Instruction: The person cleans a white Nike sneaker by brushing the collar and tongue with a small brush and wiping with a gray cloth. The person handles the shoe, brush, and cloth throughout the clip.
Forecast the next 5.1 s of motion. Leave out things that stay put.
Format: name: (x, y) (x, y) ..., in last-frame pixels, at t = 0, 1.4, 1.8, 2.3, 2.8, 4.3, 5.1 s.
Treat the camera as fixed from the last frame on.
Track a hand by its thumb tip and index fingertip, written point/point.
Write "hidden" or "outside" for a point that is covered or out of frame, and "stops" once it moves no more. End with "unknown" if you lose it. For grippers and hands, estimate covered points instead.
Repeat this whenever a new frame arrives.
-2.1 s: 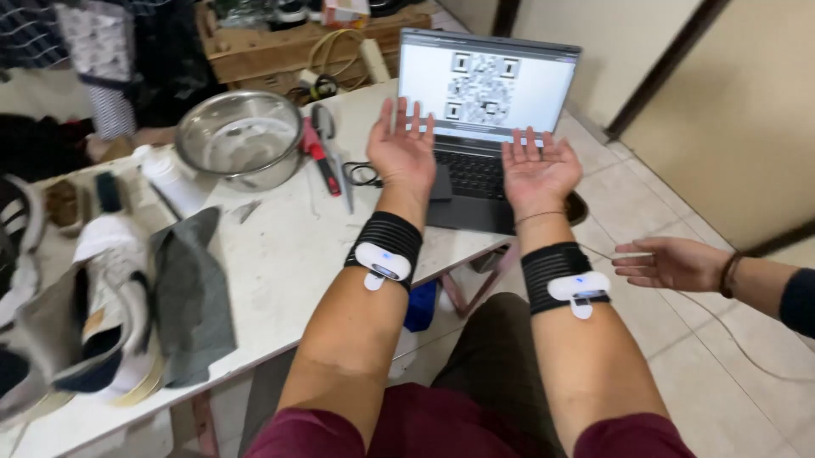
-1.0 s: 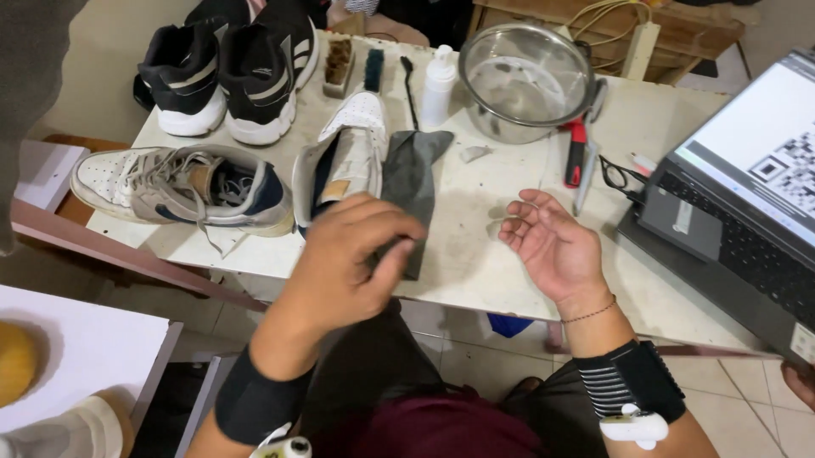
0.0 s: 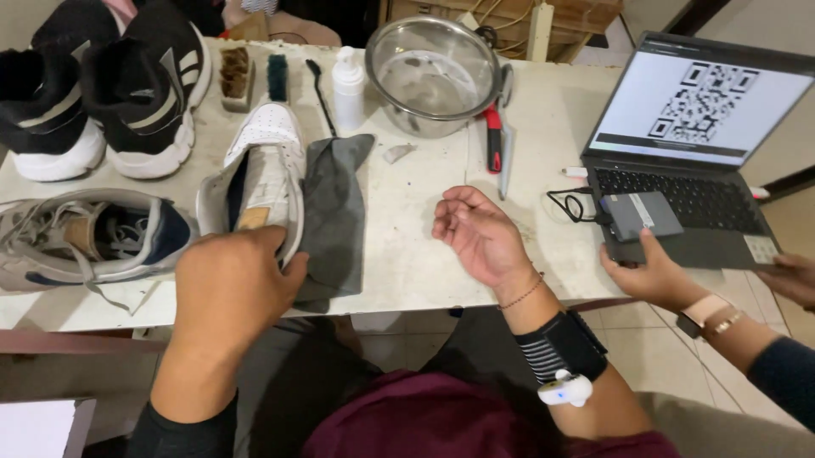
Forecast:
white unlaced Nike sneaker with navy swoosh: (259, 188) (530, 255) (529, 265) (534, 263) (538, 259) (532, 253) (517, 265)
left hand: (299, 267)/(279, 246) (482, 255)/(474, 244) (488, 257)/(489, 249) (492, 242)/(498, 236) (488, 235)/(505, 235) (456, 233)/(467, 222) (482, 244)/(525, 239)
right hand: (460, 213)/(449, 194) (689, 236)/(641, 198) (645, 244)/(621, 219) (663, 237)/(619, 218) (660, 233)/(618, 217) (635, 265)/(627, 219) (586, 279)/(588, 231)

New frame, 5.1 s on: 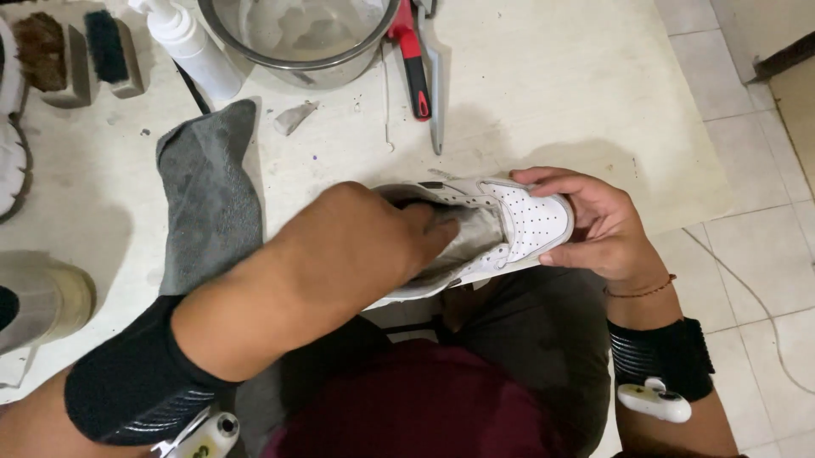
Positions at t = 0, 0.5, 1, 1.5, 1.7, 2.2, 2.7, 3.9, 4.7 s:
white unlaced Nike sneaker with navy swoosh: (465, 239) (433, 236) (411, 232) (322, 255) (318, 253) (344, 245) stops
gray long-handled scrub brush: (433, 53) (433, 53) (433, 53) (433, 53) (433, 53) (433, 53) (434, 49) (527, 135) (529, 193)
left hand: (394, 243)/(449, 226) (494, 198)/(468, 208) (414, 98)/(350, 179) (205, 126)/(234, 156) (192, 147)/(229, 159) (318, 219)/(297, 162) (225, 126)/(278, 157) (281, 162)/(290, 145) (273, 158)/(280, 148)
right hand: (538, 260)/(535, 197) (526, 195)/(560, 133) (425, 244)/(483, 53) (349, 196)/(331, 153) (314, 230)/(284, 168) (292, 177)/(300, 171) (447, 75)/(451, 53) (522, 190)/(502, 146) (530, 171)/(527, 226)

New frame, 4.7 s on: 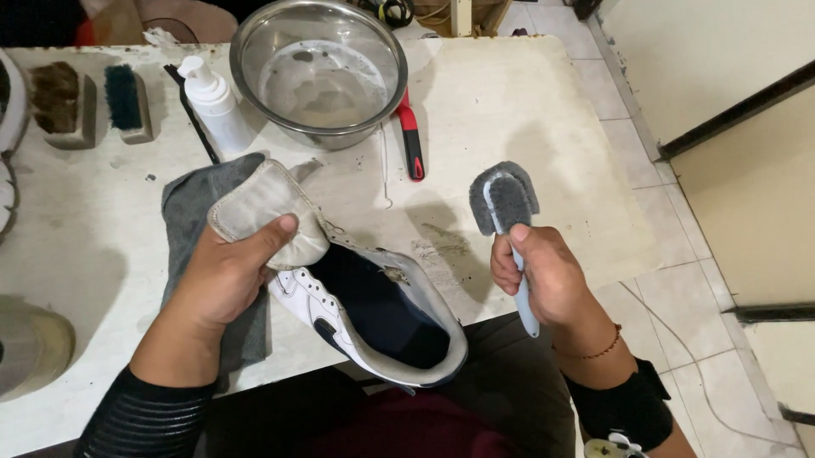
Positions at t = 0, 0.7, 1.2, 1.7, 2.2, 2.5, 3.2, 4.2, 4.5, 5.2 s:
white unlaced Nike sneaker with navy swoosh: (354, 290) (359, 294) (355, 293) (359, 292) (352, 298) (354, 296) (362, 299) (358, 301) (359, 302) (365, 302)
gray long-handled scrub brush: (516, 247) (516, 192) (388, 209) (398, 164) (389, 182) (404, 170) (412, 166) (404, 174) (391, 186) (410, 135)
left hand: (301, 210)/(307, 201) (248, 195)/(297, 189) (241, 191)/(299, 197) (248, 198)/(305, 197) (250, 198)/(298, 208) (252, 199)/(299, 209) (259, 200)/(306, 210) stops
right hand: (516, 229)/(513, 275) (506, 194)/(514, 234) (351, 210)/(364, 222) (380, 179)/(364, 194) (371, 202)/(358, 219) (380, 187)/(380, 207) (390, 185)/(388, 201) (381, 203)/(370, 212) (352, 222)/(366, 224) (361, 124)/(433, 163)

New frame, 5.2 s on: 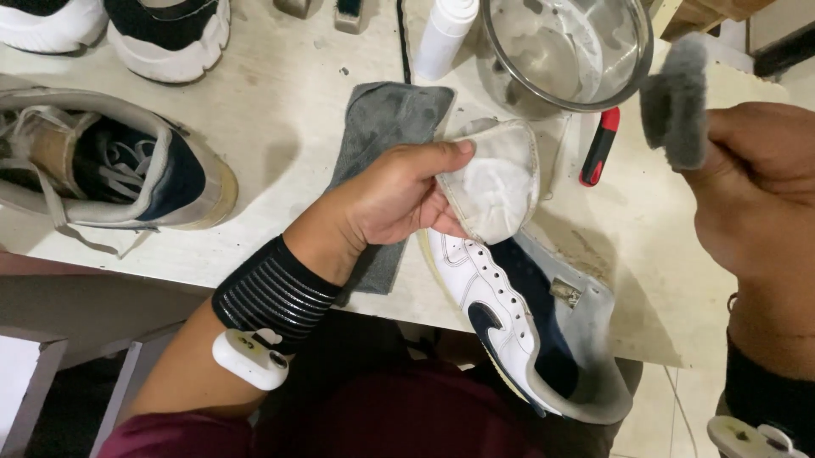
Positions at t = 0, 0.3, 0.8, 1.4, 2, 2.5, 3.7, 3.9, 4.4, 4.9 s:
gray long-handled scrub brush: (700, 146) (664, 170) (588, 194) (613, 178) (622, 187) (616, 171) (620, 192) (621, 194) (607, 181) (625, 192)
left hand: (470, 149)/(500, 165) (469, 144)/(503, 161) (462, 188)/(493, 180) (468, 191)/(498, 173) (458, 184)/(492, 176) (465, 183)/(500, 178) (465, 185)/(482, 179) (464, 180)/(486, 172) (470, 135)/(497, 150) (469, 133)/(497, 159)
right hand: (660, 113)/(714, 189) (641, 177)/(683, 114) (586, 197)/(503, 147) (606, 190)/(523, 142) (620, 192)/(531, 165) (607, 170)/(520, 136) (630, 189)/(559, 147) (622, 191)/(534, 148) (592, 193)/(509, 153) (602, 207)/(524, 191)

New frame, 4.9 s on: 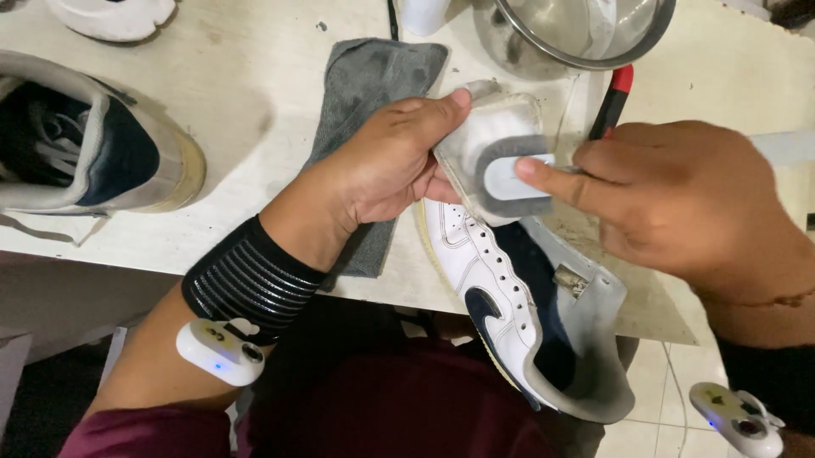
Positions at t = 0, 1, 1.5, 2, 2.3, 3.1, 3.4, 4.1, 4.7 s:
white unlaced Nike sneaker with navy swoosh: (520, 277) (533, 276) (545, 284) (531, 280) stops
gray long-handled scrub brush: (643, 163) (710, 190) (719, 234) (704, 200) (609, 177) (639, 147) (636, 153) (650, 143) (623, 158)
left hand: (468, 96)/(499, 127) (497, 158)/(505, 161) (570, 114)/(556, 136) (527, 114)/(546, 134) (530, 89)/(536, 126) (528, 97)/(534, 135) (526, 93)/(529, 133) (528, 96)/(553, 130) (533, 91)/(543, 133)
right hand: (616, 179)/(529, 163) (652, 167)/(678, 119) (675, 212)/(689, 160) (668, 181)/(670, 132) (571, 177)/(508, 152) (607, 163)/(540, 151) (593, 172)/(535, 166) (622, 151)/(549, 150) (593, 153)/(528, 161)

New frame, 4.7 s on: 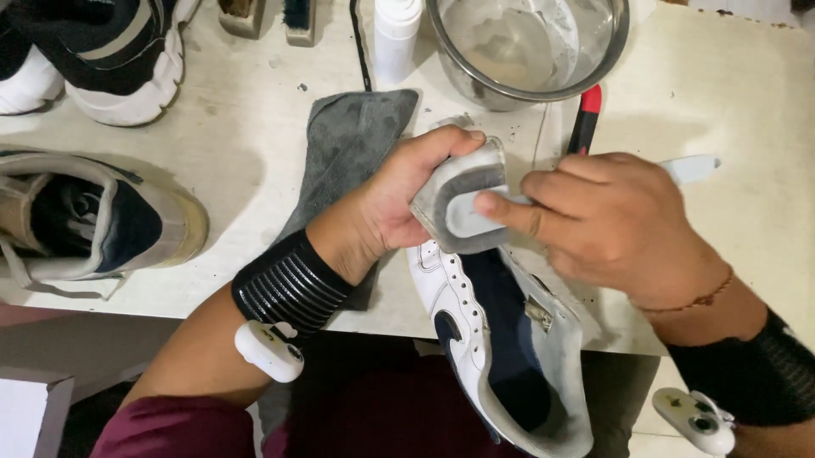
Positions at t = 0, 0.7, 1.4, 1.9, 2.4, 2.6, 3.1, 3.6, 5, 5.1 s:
gray long-handled scrub brush: (570, 192) (612, 194) (602, 199) (578, 206) (616, 204) (579, 207) (620, 198) (587, 205) (588, 201) (613, 201)
left hand: (480, 139)/(496, 174) (486, 149)/(510, 177) (489, 149)/(496, 184) (494, 161)/(500, 174) (503, 163)/(513, 196) (494, 164)/(489, 184) (495, 156)/(507, 182) (495, 156)/(497, 172) (487, 154)/(481, 180) (487, 153)/(484, 183)
right hand: (548, 187)/(481, 202) (602, 202)/(515, 193) (587, 207)/(502, 193) (538, 212)/(475, 192) (592, 220)/(516, 202) (547, 219)/(472, 205) (599, 214)/(522, 198) (533, 220)/(482, 204) (549, 203)/(477, 205) (589, 207)/(506, 209)

